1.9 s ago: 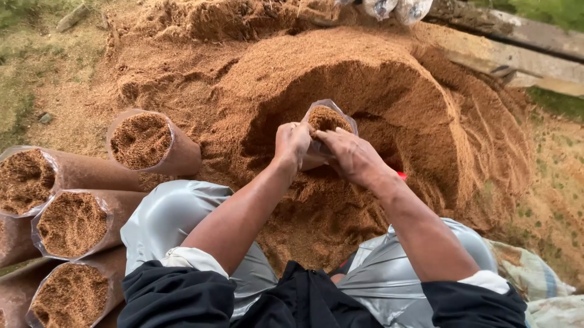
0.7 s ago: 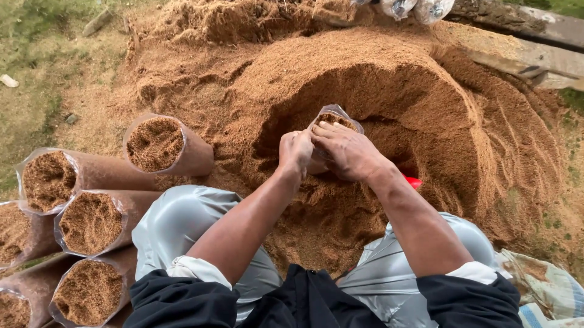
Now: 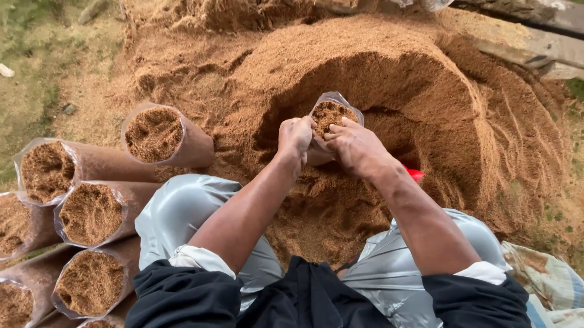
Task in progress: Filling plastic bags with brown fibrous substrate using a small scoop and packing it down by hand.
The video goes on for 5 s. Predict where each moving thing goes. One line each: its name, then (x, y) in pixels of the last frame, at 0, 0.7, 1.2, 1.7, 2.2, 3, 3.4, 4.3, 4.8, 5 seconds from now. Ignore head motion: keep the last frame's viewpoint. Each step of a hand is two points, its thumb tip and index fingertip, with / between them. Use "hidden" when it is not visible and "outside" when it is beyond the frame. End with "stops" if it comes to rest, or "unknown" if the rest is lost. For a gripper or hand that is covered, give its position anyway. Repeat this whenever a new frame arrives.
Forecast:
left hand: (316, 124)/(317, 134) (310, 129)/(310, 138) (318, 111)/(318, 115) (348, 145)/(350, 144) (346, 127)/(357, 134) (321, 113)/(309, 94) (318, 113)/(315, 123) (315, 123)/(308, 123) (320, 122)/(308, 125) (316, 121)/(305, 127)
right hand: (329, 150)/(327, 148) (329, 165)/(317, 127) (358, 125)/(364, 126) (363, 130)/(361, 132) (369, 129)/(364, 133) (369, 129)/(368, 127) (321, 174)/(329, 120) (329, 144)/(331, 144) (371, 125)/(369, 118) (406, 147)/(410, 149)

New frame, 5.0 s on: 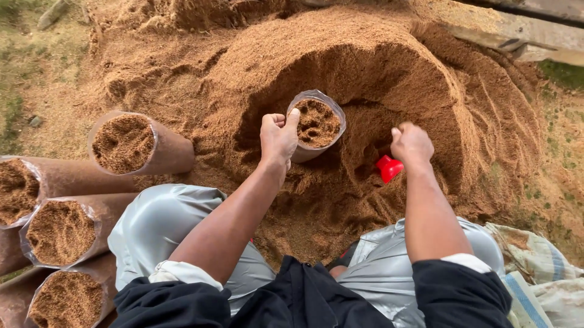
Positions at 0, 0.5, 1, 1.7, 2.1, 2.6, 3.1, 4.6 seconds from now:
clear plastic bag of brown substrate: (314, 125) (315, 121) (316, 118) (318, 114) (323, 113) (331, 110) stops
small red plastic scoop: (390, 168) (384, 139) (375, 111) (404, 117) (389, 108) (388, 73) (336, 27) (376, 121)
left hand: (297, 114)/(286, 120) (300, 108)/(284, 116) (302, 107)/(285, 115) (306, 103)/(290, 111) (307, 108)/(291, 114) (316, 109)/(313, 115) (321, 105)/(319, 110) (315, 111)/(313, 114)
right hand: (391, 133)/(396, 135) (389, 148)/(387, 151) (379, 132)/(393, 133) (391, 132)/(409, 132) (388, 125)/(396, 124) (406, 96)/(403, 95) (348, 99)/(370, 71) (390, 123)/(384, 122)

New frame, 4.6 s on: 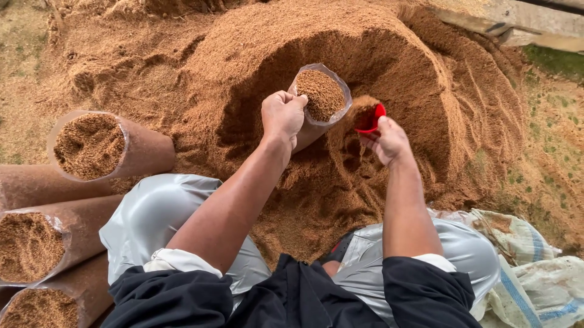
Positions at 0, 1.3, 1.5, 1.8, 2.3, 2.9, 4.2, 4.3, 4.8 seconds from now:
clear plastic bag of brown substrate: (318, 103) (313, 107) (313, 109) (310, 110) (312, 108) (303, 114) stops
small red plastic scoop: (370, 118) (376, 112) (357, 133) (345, 153) stops
left hand: (303, 103)/(301, 106) (297, 107)/(295, 112) (295, 112)/(294, 118) (293, 114)/(292, 122) (293, 116)/(291, 125) (284, 117)/(282, 126) stops
right hand: (382, 116)/(375, 114) (387, 115)/(387, 117) (367, 128)/(383, 132) (314, 133)/(332, 85) (302, 132)/(299, 103) (311, 133)/(302, 98) (311, 109)/(328, 100) (330, 110)/(342, 103) (331, 114)/(338, 113)

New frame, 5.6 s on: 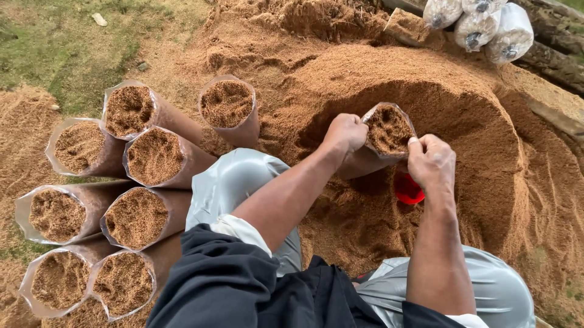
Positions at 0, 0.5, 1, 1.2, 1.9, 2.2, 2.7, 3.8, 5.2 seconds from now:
clear plastic bag of brown substrate: (381, 138) (351, 74) (236, 58) (198, 53) (180, 65) (183, 72) (181, 73) (207, 77) (207, 77)
left hand: (364, 131)/(365, 138) (323, 54)/(329, 63) unknown
right hand: (415, 143)/(409, 149) (423, 72)/(421, 89) (444, 104)/(452, 106) (441, 117)/(446, 116) (427, 127)/(433, 126) (425, 131)/(431, 129) (424, 133)/(429, 130) (511, 231)/(518, 219) (459, 300)/(463, 301)

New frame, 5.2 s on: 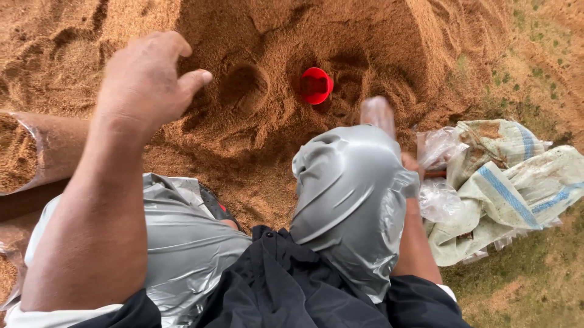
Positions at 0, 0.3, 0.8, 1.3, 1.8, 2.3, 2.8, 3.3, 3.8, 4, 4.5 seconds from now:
empty clear plastic bag: (380, 118) (401, 53) (289, 3) (246, 40) (295, 13) (218, 53) (222, 63) (262, 67) (250, 81) (250, 82) (268, 82)
left hand: (204, 78)/(182, 55) (253, 77)/(244, 52) (296, 63)/(225, 8) (206, 16)/(184, 6) (256, 80)/(243, 45) (185, 27)/(201, 32) (189, 50)/(201, 49) (231, 49)/(244, 59) (202, 38)/(222, 49) (200, 42)/(222, 54) (244, 49)/(240, 61)
right hand: (390, 166)/(394, 165) (421, 52)/(412, 51) outside (267, 55)/(269, 55) (318, 6)/(320, 11) (272, 25)/(290, 8) (242, 60)/(233, 67) (286, 26)/(271, 30) (261, 49)/(253, 63) (262, 43)/(249, 58) (284, 45)/(275, 43)

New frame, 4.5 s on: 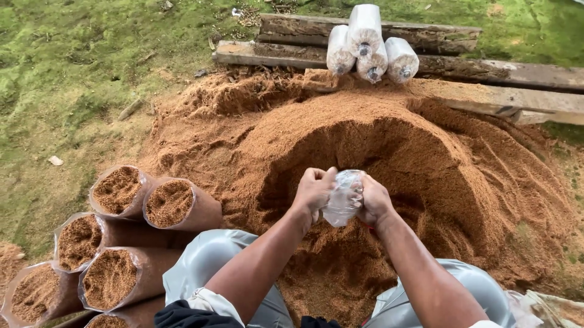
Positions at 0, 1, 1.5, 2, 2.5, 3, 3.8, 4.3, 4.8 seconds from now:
small red plastic scoop: (372, 230) (372, 230) (372, 230) (372, 230) (372, 230) (372, 230) (372, 230) (367, 216) (364, 209)
empty clear plastic bag: (343, 197) (339, 198) (333, 186) (317, 186) (331, 191) (329, 191) (340, 187) (329, 191) (314, 186)
left hand: (335, 172)/(328, 178) (314, 189)/(328, 181) (321, 184)/(322, 170) (301, 169)/(306, 172) (311, 177)/(307, 181) (315, 181)/(311, 185) (335, 184)/(329, 186) (313, 187)/(322, 182) (294, 190)/(301, 179)
right hand: (361, 175)/(354, 173) (353, 173)/(353, 169) (345, 173)/(350, 178) (328, 175)/(328, 172) (357, 170)/(348, 172) (332, 186)/(345, 168) (349, 183)/(345, 172) (328, 186)/(346, 159) (376, 224)/(380, 194)

